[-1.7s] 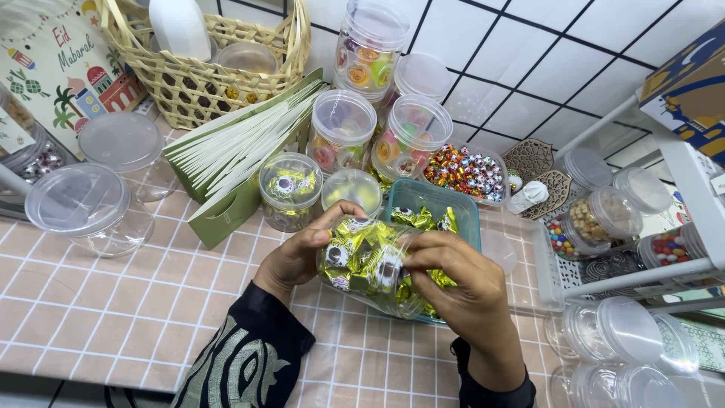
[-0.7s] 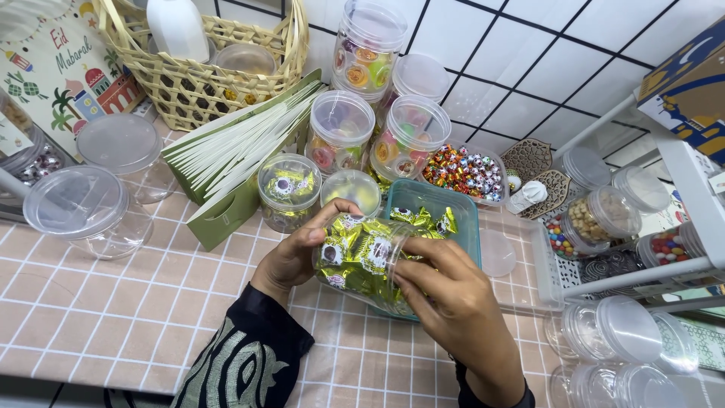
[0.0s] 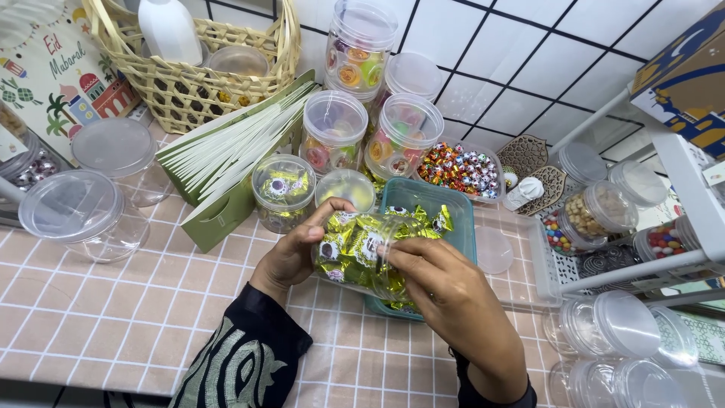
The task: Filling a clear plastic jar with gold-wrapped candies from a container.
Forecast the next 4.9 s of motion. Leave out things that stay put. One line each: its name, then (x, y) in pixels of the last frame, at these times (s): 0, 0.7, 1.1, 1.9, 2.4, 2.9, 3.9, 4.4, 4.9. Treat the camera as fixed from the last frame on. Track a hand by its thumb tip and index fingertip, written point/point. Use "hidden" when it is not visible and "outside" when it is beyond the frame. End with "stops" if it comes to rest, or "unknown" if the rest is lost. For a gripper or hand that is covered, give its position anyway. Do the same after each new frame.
clear plastic jar: (365, 255) (374, 232) (380, 241) (374, 246) (368, 246) (372, 247) (284, 166) stops
translucent round jar lid: (492, 250) (490, 250) (481, 229) (422, 248) (416, 251) (419, 251) (284, 134) stops
gold-wrapped candy: (370, 246) (373, 228) (388, 240) (393, 251) (381, 250) (387, 252) hidden hidden hidden
left hand: (321, 235)/(352, 213) (318, 247)/(337, 194) (324, 255)/(343, 207) (334, 262)/(347, 207) (324, 250)/(344, 203) (333, 256)/(348, 203) (316, 189)/(240, 135) (314, 189)/(242, 148) (142, 131)/(115, 90)
right hand: (402, 273)/(387, 254) (466, 262)/(476, 229) (478, 271)/(485, 200) (420, 284)/(405, 226) (400, 307)/(402, 226) (394, 302)/(397, 224) (414, 259)/(424, 193) (382, 260)/(381, 220) (382, 264)/(379, 225)

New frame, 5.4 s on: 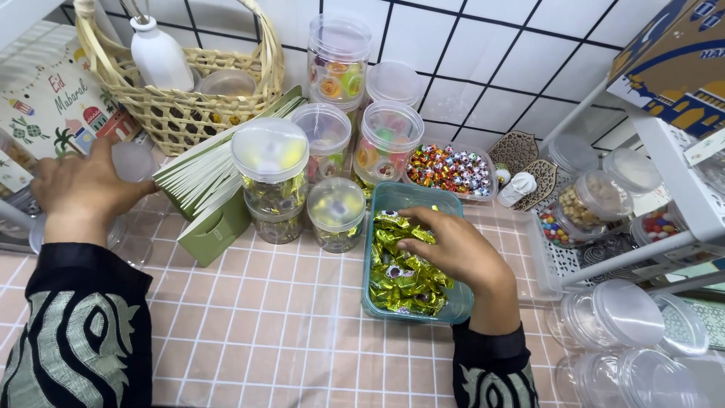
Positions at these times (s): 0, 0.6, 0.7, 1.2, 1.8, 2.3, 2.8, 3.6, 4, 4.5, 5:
clear plastic jar: (134, 187) (252, 231) (308, 308) (357, 222) (345, 235) (353, 230) (356, 240) (361, 247) (374, 234) (373, 239) (356, 236)
translucent round jar lid: (122, 164) (199, 213) (298, 263) (397, 209) (380, 225) (389, 224) (391, 235) (393, 237) (402, 225) (403, 230) (385, 229)
left hand: (163, 174)/(107, 148) (238, 248)/(183, 142) (301, 302)/(292, 197) (319, 254)/(325, 181) (335, 267)/(312, 202) (296, 275)/(309, 181) (306, 257)/(339, 202) (309, 232)/(346, 214) (351, 286)/(331, 193) (323, 258)/(347, 214) (311, 242)/(337, 198)
right hand: (397, 247)/(399, 214) (387, 254)/(380, 211) (381, 294)/(360, 226) (374, 245)/(398, 162) (377, 253)/(378, 182) (388, 260)/(398, 183) (393, 278)/(388, 198) (396, 279)/(395, 199) (413, 251)/(418, 183) (411, 264)/(415, 190) (394, 278)/(396, 193)

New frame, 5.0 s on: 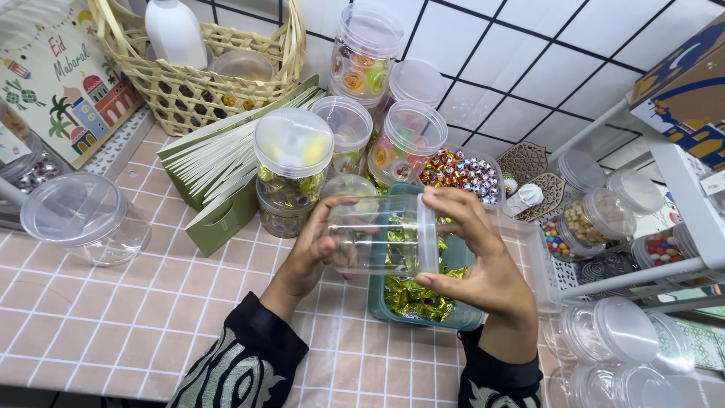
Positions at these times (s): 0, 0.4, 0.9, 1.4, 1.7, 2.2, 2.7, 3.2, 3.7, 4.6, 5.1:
clear plastic jar: (375, 236) (357, 229) (355, 242) (349, 245) (359, 243) (378, 254) (383, 255) (381, 250) (363, 234) (370, 241) (367, 249)
translucent round jar lid: (427, 236) (519, 221) (489, 252) stops
gold-wrapped candy: hidden hidden hidden hidden hidden (436, 250) (377, 258) (359, 258) (344, 245) (349, 255) (346, 260)
left hand: (332, 239)/(354, 195) (297, 224)/(345, 200) (293, 233)/(351, 186) (287, 217)/(352, 192) (298, 226)/(355, 193) (319, 243)/(361, 219) (335, 266)/(369, 210) (337, 261)/(365, 198) (313, 243)/(345, 184) (306, 236)/(354, 195) (314, 228)/(359, 198)
right hand: (414, 282)/(424, 197) (493, 238)/(516, 204) (489, 226)/(496, 206) (407, 249)/(403, 230) (427, 233)/(420, 226) (453, 260)/(454, 249) (388, 283)/(378, 237) (421, 272)/(374, 272) (414, 268)/(413, 260) (390, 281)/(385, 269) (487, 278)/(494, 274)

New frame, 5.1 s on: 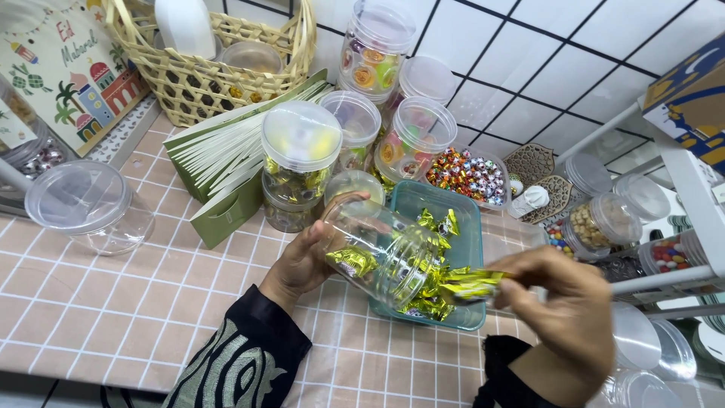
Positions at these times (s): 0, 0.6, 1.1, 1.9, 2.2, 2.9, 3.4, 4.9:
clear plastic jar: (374, 249) (386, 245) (388, 249) (379, 246) (370, 246) (373, 236) (385, 242) (375, 233)
gold-wrapped candy: (352, 260) (362, 254) (364, 260) (350, 255) (339, 246) (345, 243) (360, 260) (339, 237)
gold-wrapped candy: (470, 284) (416, 260) (373, 236) (369, 249) (360, 244) (364, 248) hidden hidden
gold-wrapped candy: hidden hidden hidden hidden hidden (444, 256) (412, 238) (374, 225)
left hand: (322, 227)/(367, 197) (343, 261)/(366, 194) (344, 264)/(369, 197) (335, 261)/(365, 200) (322, 249)/(360, 180) (328, 244)/(360, 186) (353, 273)/(362, 189) (332, 251)/(347, 167)
right hand: (495, 284)/(502, 280) (430, 262)/(432, 259) (410, 267)/(394, 244) (458, 257)/(443, 256) (440, 264)/(433, 259) (465, 247)/(450, 243) (447, 250)/(437, 242) (441, 244)/(424, 243)

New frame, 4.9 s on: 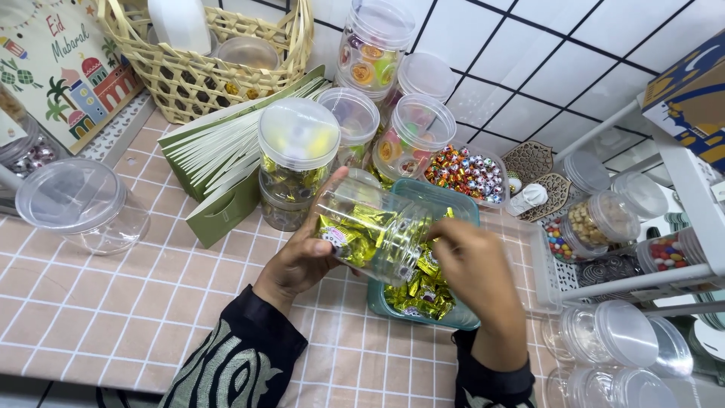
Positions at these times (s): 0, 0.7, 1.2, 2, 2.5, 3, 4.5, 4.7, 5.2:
clear plastic jar: (373, 231) (366, 236) (367, 239) (368, 235) (374, 242) (380, 246) (382, 247) (384, 249) (387, 252)
gold-wrapped candy: (336, 236) (332, 235) (332, 239) (333, 239) (339, 242) (346, 249) (352, 248) (354, 248) (360, 254)
gold-wrapped candy: hidden hidden hidden hidden (491, 228) (414, 234) hidden hidden hidden
left hand: (330, 250)/(344, 164) (319, 228)/(357, 178) (319, 240)/(356, 176) (321, 241)/(355, 176) (326, 237)/(360, 186) (322, 248)/(364, 200) (334, 255)/(358, 194) (338, 254)/(364, 194) (341, 263)/(368, 194)
right hand: (440, 242)/(422, 241) (398, 271)/(394, 263) (407, 271)/(395, 264) (408, 270)/(405, 263) (503, 244)/(511, 219) (424, 259)/(428, 248) (432, 263)/(429, 247) (430, 271)/(428, 267) (450, 257)/(444, 249)

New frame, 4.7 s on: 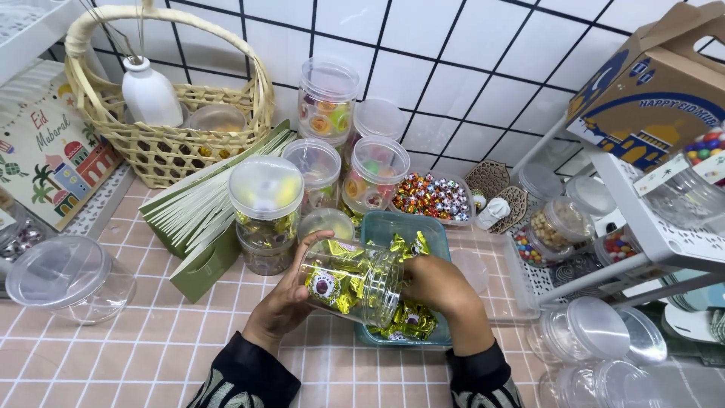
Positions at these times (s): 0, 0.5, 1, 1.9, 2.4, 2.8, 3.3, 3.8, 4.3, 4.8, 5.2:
gold-wrapped candy: (324, 284) (329, 289) (328, 288) (330, 289) (322, 287) (327, 287) (326, 288) (326, 290) (329, 290) stops
gold-wrapped candy: hidden hidden (405, 285) (357, 282) (350, 284) (356, 284) (355, 285) (354, 289) hidden hidden hidden
gold-wrapped candy: hidden hidden hidden hidden hidden hidden (422, 252) (391, 261) (359, 261) (339, 271) (332, 264)
left hand: (307, 293)/(329, 233) (310, 301)/(333, 233) (321, 309)/(326, 225) (331, 312)/(330, 234) (314, 299)/(317, 228) (327, 306)/(328, 232) (325, 304)/(323, 235) (325, 307)/(323, 236) (328, 306)/(325, 236) (332, 318)/(334, 242) (332, 312)/(328, 241)
right hand: (407, 295)/(404, 291) (422, 279)/(416, 272) (426, 295)/(421, 287) (356, 270)/(365, 273) (411, 268)/(407, 251) (409, 275)/(401, 272) (437, 266)/(436, 235) (405, 273)/(403, 274) (379, 276)/(377, 279) (372, 283)/(364, 276) (364, 280)/(359, 272)

